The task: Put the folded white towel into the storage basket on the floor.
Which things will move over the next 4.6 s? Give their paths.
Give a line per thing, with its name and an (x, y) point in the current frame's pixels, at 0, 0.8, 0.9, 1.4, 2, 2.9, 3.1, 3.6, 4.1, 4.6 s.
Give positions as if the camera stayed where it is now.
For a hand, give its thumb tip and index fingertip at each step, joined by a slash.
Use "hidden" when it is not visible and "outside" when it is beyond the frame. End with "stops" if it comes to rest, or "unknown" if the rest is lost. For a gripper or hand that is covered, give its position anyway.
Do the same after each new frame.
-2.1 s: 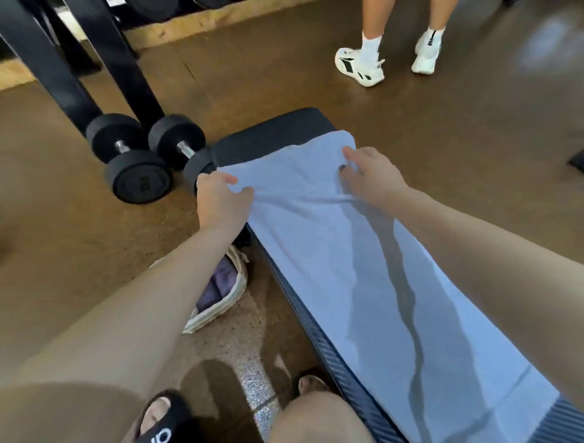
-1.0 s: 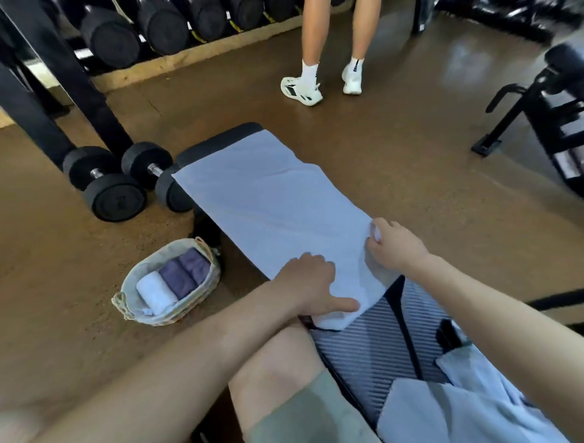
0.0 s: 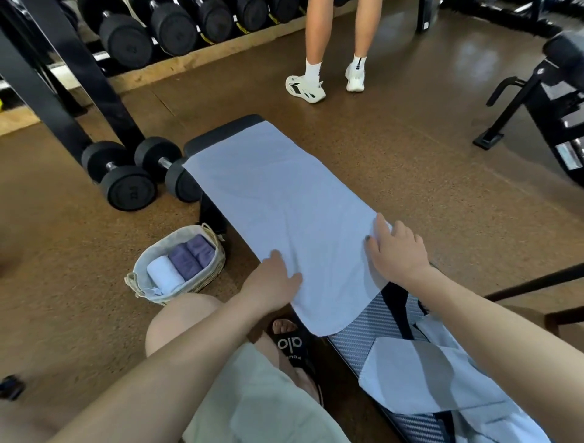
white rectangular towel: (287, 210) (291, 210) (291, 211) (292, 222) (289, 218) (290, 211) stops
left hand: (301, 269)/(284, 267) (289, 297)/(281, 289) (292, 302)/(280, 292) (234, 202)/(206, 186) (201, 169)/(196, 159) (202, 162)/(184, 147) (224, 167)/(204, 152) (244, 172)/(224, 150) (313, 237)/(302, 201) (352, 318)/(346, 266)
right hand: (371, 236)/(379, 220) (355, 250)/(362, 226) (354, 252)/(363, 227) (298, 191)/(303, 172) (266, 132)/(263, 134) (259, 127)/(263, 126) (248, 135)/(259, 123) (264, 154)/(274, 140) (342, 215)/(351, 199) (366, 235)/(375, 213)

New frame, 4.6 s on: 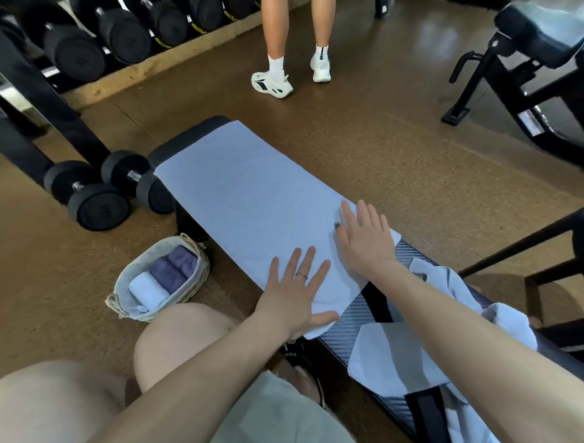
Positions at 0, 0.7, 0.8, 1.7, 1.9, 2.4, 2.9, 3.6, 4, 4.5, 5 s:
left hand: (336, 310)/(326, 258) (286, 292)/(284, 282) (277, 281)/(281, 273) (282, 312)/(298, 263) (281, 269)/(274, 220) (267, 236)/(260, 203) (267, 225)/(260, 201) (251, 186)/(242, 161) (220, 162)/(210, 146) stops
right hand: (342, 225)/(349, 202) (308, 323)/(321, 310) (311, 355)/(320, 328) (294, 298)/(298, 297) (294, 235)/(292, 221) (322, 211)/(330, 195) (343, 220)/(352, 210) (259, 157)/(264, 149) (242, 146)/(251, 141) (224, 131)/(235, 117) (221, 126)/(227, 116)

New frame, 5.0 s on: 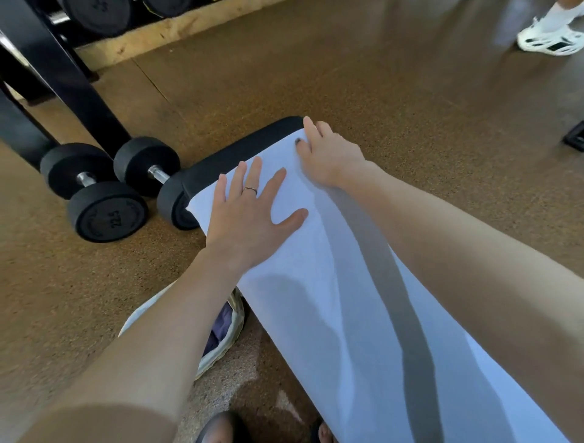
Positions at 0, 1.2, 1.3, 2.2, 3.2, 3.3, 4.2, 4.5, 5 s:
white rectangular towel: (338, 283) (398, 320) (413, 329) (417, 346) (395, 325) (391, 323) (380, 316) (381, 317) (391, 322)
left hand: (303, 207)/(282, 167) (281, 285)/(262, 285) (371, 380)/(338, 367) outside (271, 314)/(272, 310) (267, 305)/(263, 301) outside outside outside
right hand: (302, 138)/(309, 118) (518, 146)/(501, 141) outside outside (466, 257)/(468, 234) (462, 254)/(464, 235) outside outside outside

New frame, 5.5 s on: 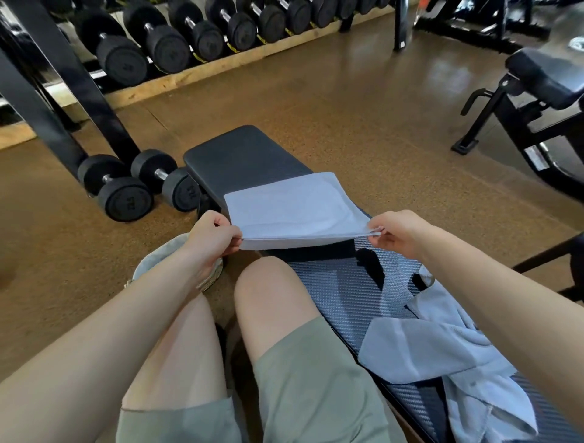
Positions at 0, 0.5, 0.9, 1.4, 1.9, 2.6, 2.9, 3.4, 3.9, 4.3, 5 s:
white rectangular towel: (294, 215) (288, 209) (286, 205) (287, 203) (285, 193) (281, 187) (277, 183) (270, 167) (295, 153) (328, 138) (313, 220)
left hand: (237, 233)/(235, 230) (228, 221)/(228, 220) (222, 198)/(218, 198) (191, 200)/(214, 190) (187, 192)/(218, 176) (206, 172)/(196, 174) (182, 161)/(192, 158) (178, 131)/(178, 131) (206, 103)/(218, 94) (237, 130)/(247, 123) (246, 221)/(232, 227)
right hand: (368, 229)/(371, 228) (364, 212)/(362, 209) (362, 200)/(363, 196) (363, 187)/(355, 186) (362, 166)/(365, 171) (365, 156)/(369, 152) (356, 146)/(357, 156) (359, 118)/(358, 128) (387, 106)/(383, 111) (395, 164)/(401, 163) (318, 298)/(323, 295)

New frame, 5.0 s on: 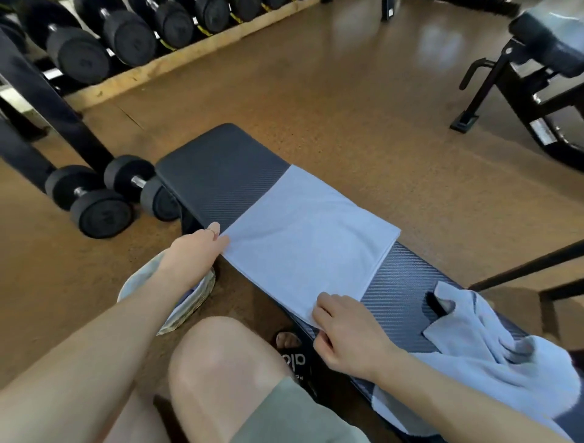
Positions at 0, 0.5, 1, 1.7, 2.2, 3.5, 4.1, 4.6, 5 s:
white rectangular towel: (308, 237) (306, 245) (303, 247) (301, 241) (300, 241) (294, 244) (291, 246) (297, 251) (297, 251)
left hand: (232, 243)/(216, 251) (217, 249)/(210, 247) (206, 236)/(213, 229) (338, 303)/(323, 288) (315, 305)/(322, 296) (325, 308)/(327, 301) (335, 313)/(328, 304) (274, 249)/(253, 210) (276, 251)/(253, 210)
right hand: (321, 333)/(326, 330) (311, 344)/(314, 339) (397, 238)/(413, 224) (395, 237)/(397, 230) (399, 241)/(396, 236) (315, 211)/(309, 194) (281, 192)/(279, 173) (301, 197)/(301, 179) (330, 216)/(328, 198)

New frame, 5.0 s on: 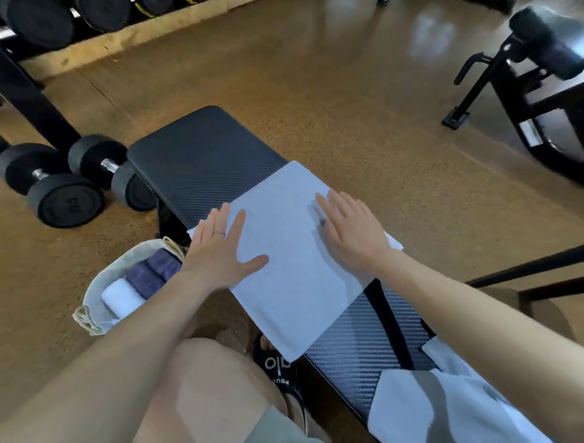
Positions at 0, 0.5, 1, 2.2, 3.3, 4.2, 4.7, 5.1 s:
white rectangular towel: (292, 254) (292, 249) (292, 251) (281, 227) (266, 226) (268, 219) (253, 211) (247, 206)
left hand: (266, 255)/(241, 208) (314, 277)/(290, 247) (316, 335)/(322, 330) (231, 234)/(218, 248) (200, 218)/(193, 229) (205, 233)/(199, 237) (212, 253)/(203, 253) (209, 241)/(202, 240)
right hand: (328, 218)/(325, 196) (391, 230)/(397, 222) (397, 238)/(399, 243) (334, 165)/(336, 172) (301, 158)/(309, 167) (282, 147)/(275, 149) (224, 152)/(218, 138) (259, 232)/(265, 204)

